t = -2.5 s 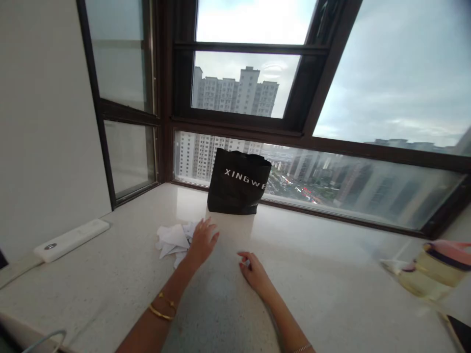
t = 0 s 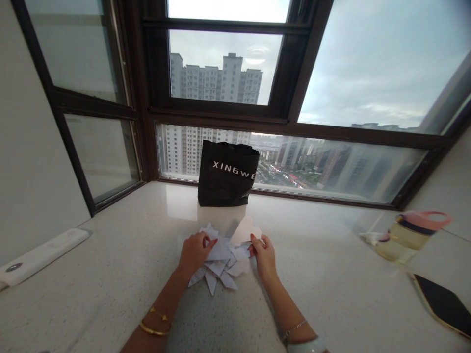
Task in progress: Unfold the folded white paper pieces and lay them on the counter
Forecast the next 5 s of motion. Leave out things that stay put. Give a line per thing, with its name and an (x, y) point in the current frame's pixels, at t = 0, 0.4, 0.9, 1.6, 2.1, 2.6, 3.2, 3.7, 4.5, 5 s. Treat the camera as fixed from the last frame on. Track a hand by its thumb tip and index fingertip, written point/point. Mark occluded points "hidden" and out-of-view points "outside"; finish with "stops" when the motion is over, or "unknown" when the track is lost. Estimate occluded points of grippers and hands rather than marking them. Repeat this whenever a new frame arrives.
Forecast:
white folded paper heart: (244, 232) (245, 232) (244, 238) (232, 257) (237, 240) (236, 241) (237, 242) (247, 237) (229, 253) (229, 254)
white folded paper heart: (219, 250) (216, 248) (213, 231) (206, 223) (227, 237) hidden hidden hidden hidden hidden
white folded paper heart: hidden hidden hidden hidden (210, 239) (210, 239) (210, 239) (211, 242) (218, 236) (219, 241)
left hand: (214, 241)/(209, 244) (209, 242)/(205, 243) (204, 228)/(205, 232) (198, 225)/(199, 227) (229, 246)/(232, 240) (233, 248)/(236, 242) (236, 259)/(235, 239) (209, 241)/(204, 241) (215, 231)/(212, 232) (218, 234)/(215, 231)
right hand: (252, 236)/(254, 240) (251, 235)/(252, 236) (249, 236)/(247, 237) (236, 244)/(235, 249) (243, 236)/(244, 234) (241, 238)/(242, 237) (239, 240)/(240, 246) (250, 236)/(255, 251) (231, 250)/(229, 255) (232, 250)/(229, 253)

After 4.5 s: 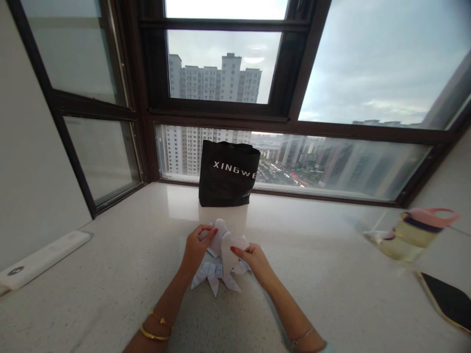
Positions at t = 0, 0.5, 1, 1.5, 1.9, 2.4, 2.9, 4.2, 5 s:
white folded paper heart: (231, 253) (231, 255) (236, 243) (236, 247) (236, 248) (237, 248) (234, 245) (235, 259) (267, 239)
white folded paper heart: (219, 236) (221, 242) (226, 238) (227, 244) hidden hidden hidden hidden hidden
left hand: (216, 231)/(214, 232) (220, 234)/(217, 231) (222, 235)/(232, 233) (219, 234)/(242, 243) (221, 236)/(244, 245) (235, 248)/(243, 246) (231, 245)/(239, 251) (237, 261)/(244, 285) (264, 310)/(276, 316)
right hand: (233, 250)/(231, 255) (234, 251)/(231, 253) (239, 242)/(238, 244) (238, 244)/(236, 243) (237, 244)/(236, 243) (236, 245)/(236, 244) (240, 240)/(240, 234) (233, 250)/(228, 249) (268, 232)/(265, 241)

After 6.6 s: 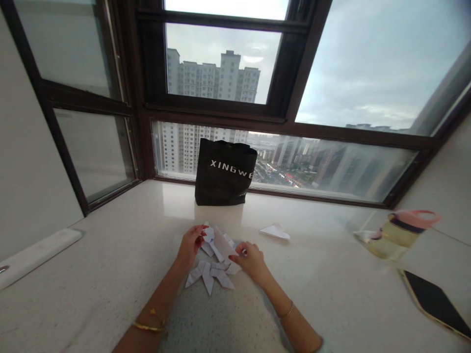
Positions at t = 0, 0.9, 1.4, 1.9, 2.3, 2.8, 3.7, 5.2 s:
white folded paper boat: (223, 246) (234, 268) (198, 222) (204, 225) (203, 224) (213, 239) (224, 244) (232, 260)
white folded paper boat: hidden hidden (231, 249) (238, 254) (248, 237) (237, 250) (243, 233) (235, 261)
white V-shaped origami piece: hidden hidden hidden (235, 264) (245, 271) (249, 285) stops
left hand: (203, 227)/(206, 228) (231, 253)/(225, 234) (191, 224)/(187, 223) (196, 226)/(195, 220) (196, 227)/(195, 219) (228, 245)/(225, 239) (218, 234)/(223, 235) (224, 240)/(233, 244)
right hand: (233, 256)/(236, 256) (237, 250)/(228, 243) (238, 249)/(237, 237) (247, 261)/(241, 243) (261, 235)/(264, 224) (245, 242)/(248, 229) (263, 232)/(259, 230) (223, 252)/(215, 236)

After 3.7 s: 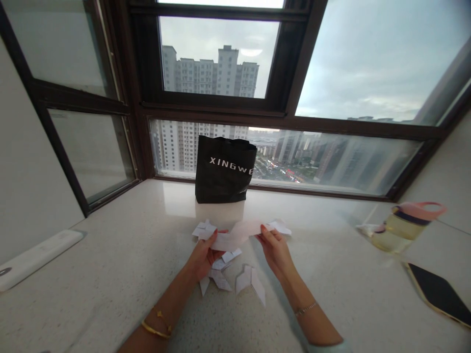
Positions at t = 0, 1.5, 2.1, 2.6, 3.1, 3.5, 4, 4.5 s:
white folded paper boat: (225, 241) (234, 257) (240, 249) (261, 261) (251, 249) (244, 231) (245, 235) (244, 236)
white folded paper boat: (244, 230) (237, 259) (242, 251) hidden hidden hidden hidden hidden
white folded paper square: hidden hidden hidden hidden hidden hidden (198, 223) (183, 236)
white folded paper square: (204, 230) (204, 230) (204, 230) (204, 230) (199, 226) (196, 222) (192, 218) (176, 225)
left hand: (219, 232)/(224, 232) (226, 238)/(235, 241) (229, 239)/(234, 236) (259, 261)/(254, 260) (213, 234)/(215, 232) (206, 247)/(212, 230) (187, 223)/(190, 223) (212, 239)/(202, 240)
right hand: (264, 228)/(260, 227) (225, 250)/(216, 233) (249, 247)/(249, 254) (267, 256)/(264, 260) (263, 251)/(263, 258) (248, 236)/(246, 241) (250, 241)/(247, 246) (248, 243)/(245, 248)

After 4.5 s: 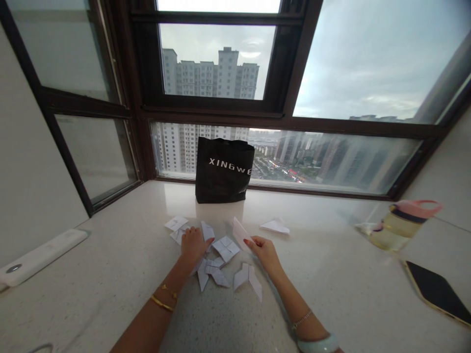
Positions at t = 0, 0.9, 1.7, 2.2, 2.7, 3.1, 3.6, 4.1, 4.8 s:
white folded paper boat: (241, 234) (236, 242) (242, 249) (264, 248) (267, 256) (276, 242) (276, 236) stops
white folded paper boat: (208, 233) (228, 235) hidden hidden hidden hidden hidden hidden hidden
left hand: (211, 238)/(201, 239) (232, 242)/(231, 237) (245, 255)/(249, 258) (257, 250)/(253, 251) (258, 259)/(253, 256) (239, 238)/(234, 241) (227, 240)/(223, 246) (224, 239)/(223, 245) (221, 240)/(217, 244)
right hand: (245, 241)/(243, 246) (238, 247)/(234, 248) (246, 253)/(244, 255) (264, 247)/(261, 252) (267, 256)/(268, 257) (285, 242)/(290, 245) (286, 236)/(292, 228) (285, 237)/(290, 230) (249, 242)/(249, 234)

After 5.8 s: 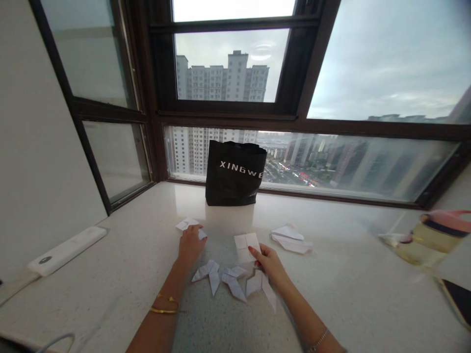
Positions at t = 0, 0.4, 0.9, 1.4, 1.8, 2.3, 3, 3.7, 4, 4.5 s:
white folded paper square: (247, 246) (248, 247) (252, 241) (258, 235) (259, 234) (265, 231) (250, 239) (250, 243) (256, 248) (255, 249)
white folded paper square: (199, 233) (209, 240) (221, 248) (233, 237) (236, 235) (241, 240) hidden hidden hidden hidden
left hand: (204, 237)/(202, 227) (200, 230)/(202, 232) (215, 240)/(206, 242) (231, 233)/(225, 231) (234, 236)/(230, 226) (237, 242)/(237, 238) (236, 237)/(242, 242) (240, 243)/(230, 225) (232, 233)/(233, 223) (187, 225)/(183, 229)
right hand: (249, 248)/(249, 254) (250, 247)/(249, 256) (253, 245)/(251, 252) (257, 241)/(256, 245) (259, 239)/(264, 250) (265, 238)/(261, 241) (249, 246)/(254, 254) (252, 243)/(251, 235) (253, 245)/(251, 246) (251, 247)/(249, 248)

